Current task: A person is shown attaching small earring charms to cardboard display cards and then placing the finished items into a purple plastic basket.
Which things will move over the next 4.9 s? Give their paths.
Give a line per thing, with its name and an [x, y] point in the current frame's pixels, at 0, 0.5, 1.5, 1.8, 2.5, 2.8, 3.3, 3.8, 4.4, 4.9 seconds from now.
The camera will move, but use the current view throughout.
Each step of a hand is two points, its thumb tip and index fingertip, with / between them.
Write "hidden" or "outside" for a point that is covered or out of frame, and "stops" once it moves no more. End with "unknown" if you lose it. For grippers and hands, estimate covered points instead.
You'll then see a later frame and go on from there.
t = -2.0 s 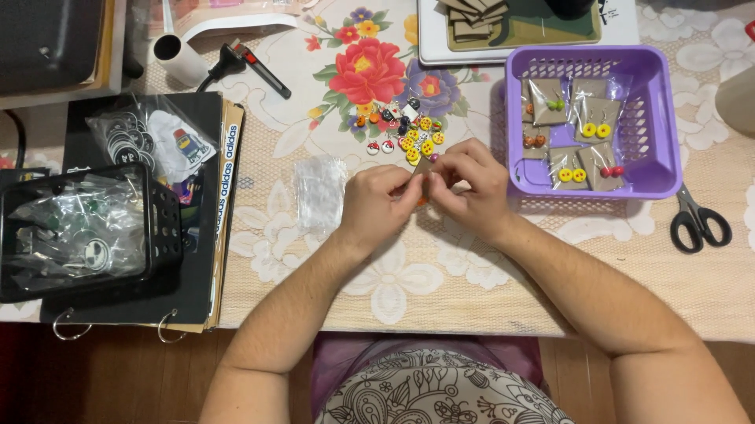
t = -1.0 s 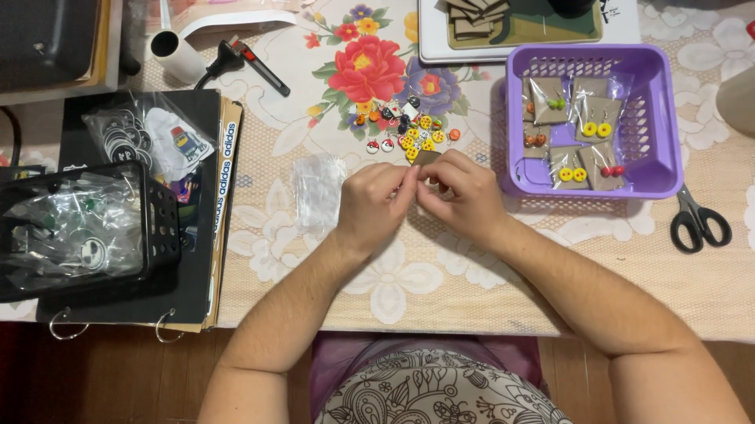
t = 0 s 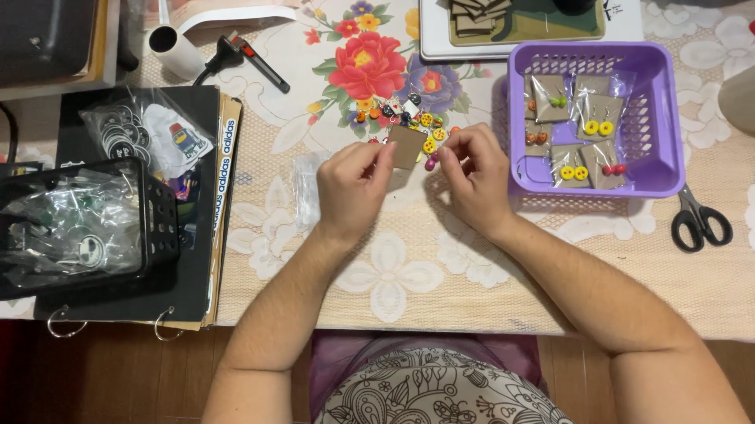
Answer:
cardboard earring card: [405, 147] [417, 163] outside outside hidden hidden hidden hidden hidden hidden
cardboard card for green earrings: [551, 98] [551, 98] [551, 98] [551, 98] [551, 98] [551, 97] [502, 95] [415, 168] [423, 166] [432, 158]
small clear plastic bag: [551, 93] [551, 93] [551, 93] [551, 93] [551, 93] [551, 95] [501, 95] [414, 173] [424, 166] [432, 158]
green bead earrings: [559, 101] [559, 101] hidden hidden hidden hidden hidden [419, 175] [435, 168] [440, 163]
left hand: [387, 145]/[390, 159] [407, 151]/[403, 159] [420, 180]/[418, 179] [423, 182]/[415, 185] [430, 180]/[426, 185] [428, 179]/[428, 180] [420, 168]/[427, 163] [403, 151]/[395, 118] [413, 154]/[399, 122] [406, 147]/[387, 146]
right hand: [444, 146]/[448, 146] [423, 165]/[423, 159] outside outside [547, 135]/[562, 76] [529, 127]/[539, 85] [518, 121]/[502, 99] [411, 201]/[436, 138] [443, 176]/[445, 167] [444, 173]/[446, 167]

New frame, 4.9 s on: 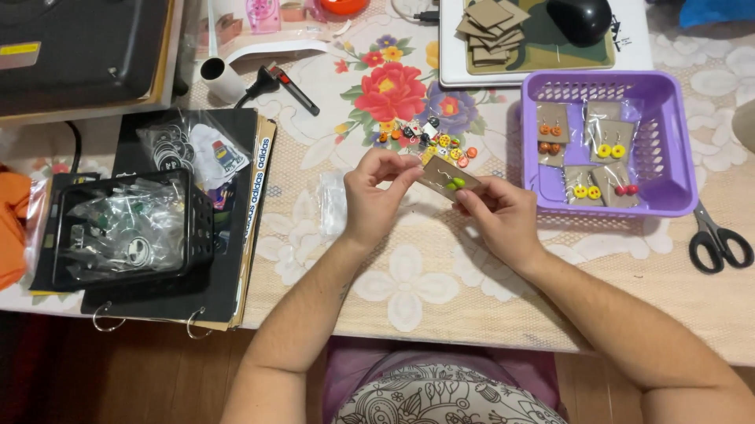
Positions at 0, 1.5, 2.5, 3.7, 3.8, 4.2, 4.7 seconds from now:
cardboard card for green earrings: [447, 178] [393, 146] [352, 135] [415, 158] [415, 161] [395, 153] [415, 144]
small clear plastic bag: [447, 178] [428, 200] [342, 218] hidden hidden hidden hidden
green bead earrings: [455, 184] [382, 160] [345, 146] [413, 184] [413, 186] hidden hidden
left hand: [424, 168]/[406, 167] [373, 136]/[373, 137] [343, 124]/[340, 127] [410, 151]/[415, 150] [411, 154]/[415, 153] [380, 140]/[381, 137] [400, 150]/[400, 145]
right hand: [459, 193]/[461, 188] [452, 192]/[447, 184] [360, 237]/[358, 230] [422, 155]/[424, 158] [423, 153]/[425, 157] [439, 153]/[443, 155] [404, 165]/[404, 163]

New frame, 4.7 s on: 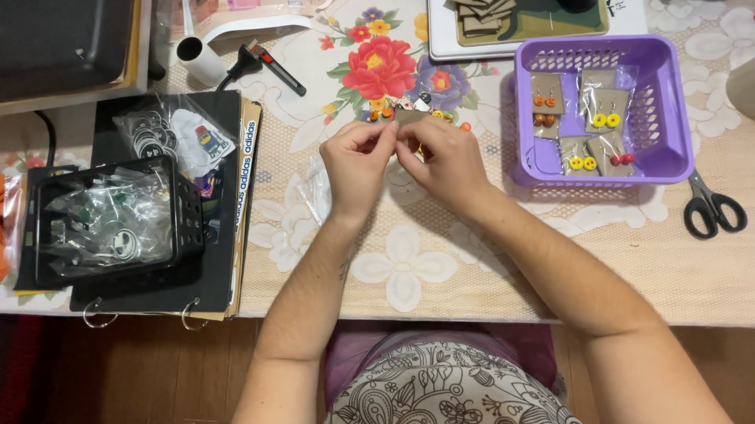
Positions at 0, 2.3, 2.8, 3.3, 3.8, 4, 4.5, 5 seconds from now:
cardboard card for orange earrings: [546, 93] [546, 93] [547, 87] [541, 68] [437, 127] [436, 121] [427, 113] [428, 142]
small clear plastic bag: [546, 91] [546, 91] [548, 85] [541, 68] [437, 127] [436, 121] [427, 112] [428, 141]
orange bead earrings: [544, 101] [544, 101] [544, 94] [545, 85] [449, 127] [447, 126] [436, 119] [430, 153]
left hand: [394, 126]/[394, 121] [383, 123]/[387, 108] [398, 129]/[408, 118] [409, 132]/[410, 116] [403, 128]/[401, 121] [413, 136]/[411, 129] [399, 128]/[383, 127] [405, 122]/[395, 123]

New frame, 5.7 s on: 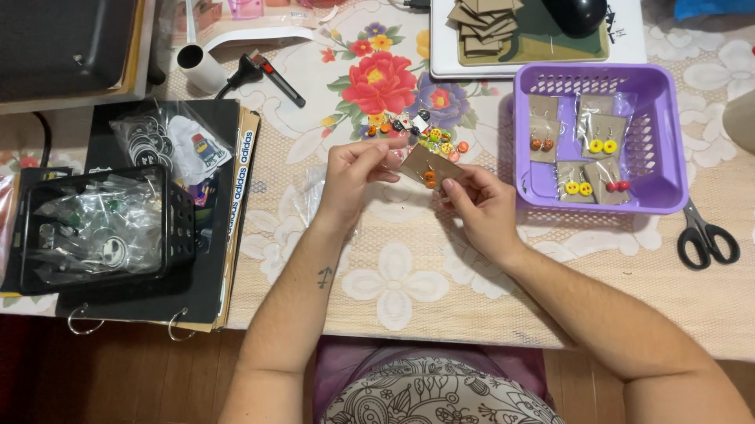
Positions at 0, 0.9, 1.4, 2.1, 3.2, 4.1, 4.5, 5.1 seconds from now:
cardboard card for orange earrings: [432, 170] [392, 146] [408, 182] [408, 182] [397, 179] [428, 172] [429, 183] [425, 185]
small clear plastic bag: [432, 170] [430, 202] [429, 214] [342, 231] [344, 218] hidden hidden hidden
orange bead earrings: [429, 179] [382, 156] [408, 189] [408, 189] [402, 189] hidden hidden [426, 210]
left hand: [388, 147]/[399, 158] [377, 133]/[377, 129] [401, 142]/[413, 145] [369, 178]/[373, 157] [375, 206]/[340, 155] [421, 176]/[422, 179] [425, 184]/[426, 186] [419, 183]/[420, 195]
right hand: [449, 183]/[449, 171] [461, 186]/[464, 181] [451, 196]/[451, 192] [424, 214]/[424, 202] [411, 197]/[425, 188] [427, 181]/[430, 177] [427, 182]/[430, 182] [434, 182]/[437, 188]

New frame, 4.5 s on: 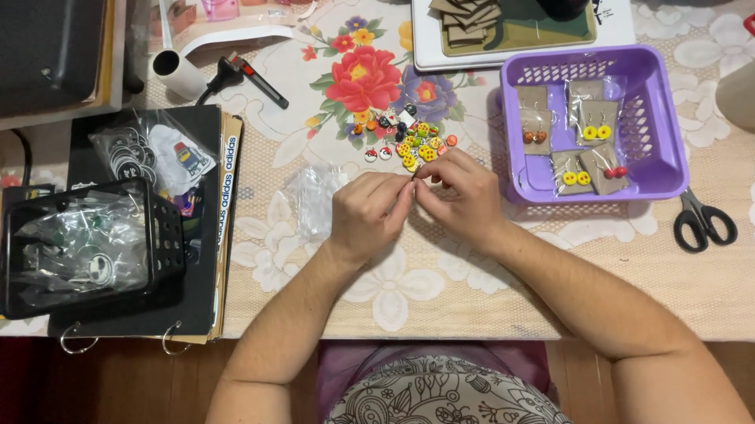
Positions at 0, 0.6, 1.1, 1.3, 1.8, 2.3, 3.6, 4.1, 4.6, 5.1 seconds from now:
cardboard card for orange earrings: [416, 180] [413, 182] [411, 184] [406, 178] [393, 163] [410, 167] [390, 154] [402, 166] [451, 5] hidden
orange bead earrings: hidden [415, 208] [410, 206] [404, 199] [391, 185] hidden [419, 168] [417, 170] stops
left hand: [412, 181]/[413, 183] [406, 180]/[408, 193] [403, 182]/[405, 194] [407, 185]/[409, 196] [377, 164]/[383, 174] [399, 177]/[402, 186] [374, 158]/[377, 152] [384, 168]/[389, 158] [374, 162]/[372, 156] [384, 169]/[385, 165]
right hand: [414, 178]/[418, 178] [422, 179]/[425, 184] [419, 185]/[420, 181] [416, 189]/[419, 184] [422, 158]/[422, 150] [405, 187]/[409, 186] [426, 156]/[429, 158] [415, 170]/[410, 160] [472, 18]/[476, 29] unknown

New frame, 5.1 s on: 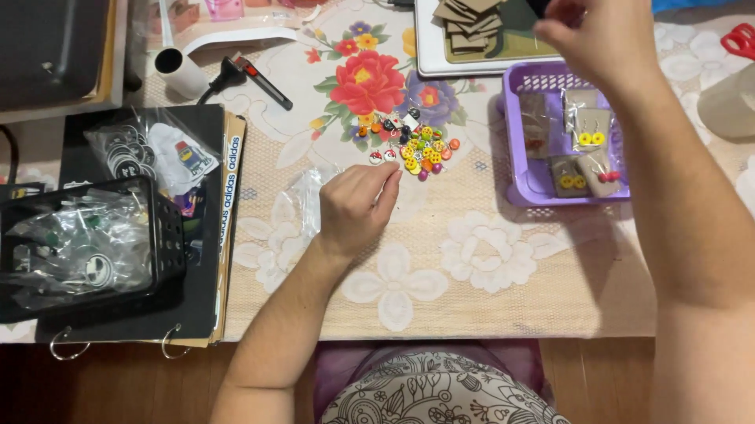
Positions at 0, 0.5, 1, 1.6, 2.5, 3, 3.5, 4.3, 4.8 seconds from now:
cardboard card with amber earrings: [534, 126] [535, 128] [444, 200] [420, 184] [420, 173] [423, 169] [418, 175] [411, 186] [412, 181]
small clear plastic bag: [534, 126] [535, 125] [443, 195] [420, 184] [420, 173] [423, 169] [418, 175] [441, 177] [431, 183]
left hand: [396, 172]/[397, 168] [402, 178]/[405, 174] [412, 181]/[413, 166] [403, 179]/[406, 171] [391, 163]/[381, 161] [383, 155]/[399, 168] [404, 179]/[401, 169] [397, 172]/[397, 162] [413, 185]/[396, 139]

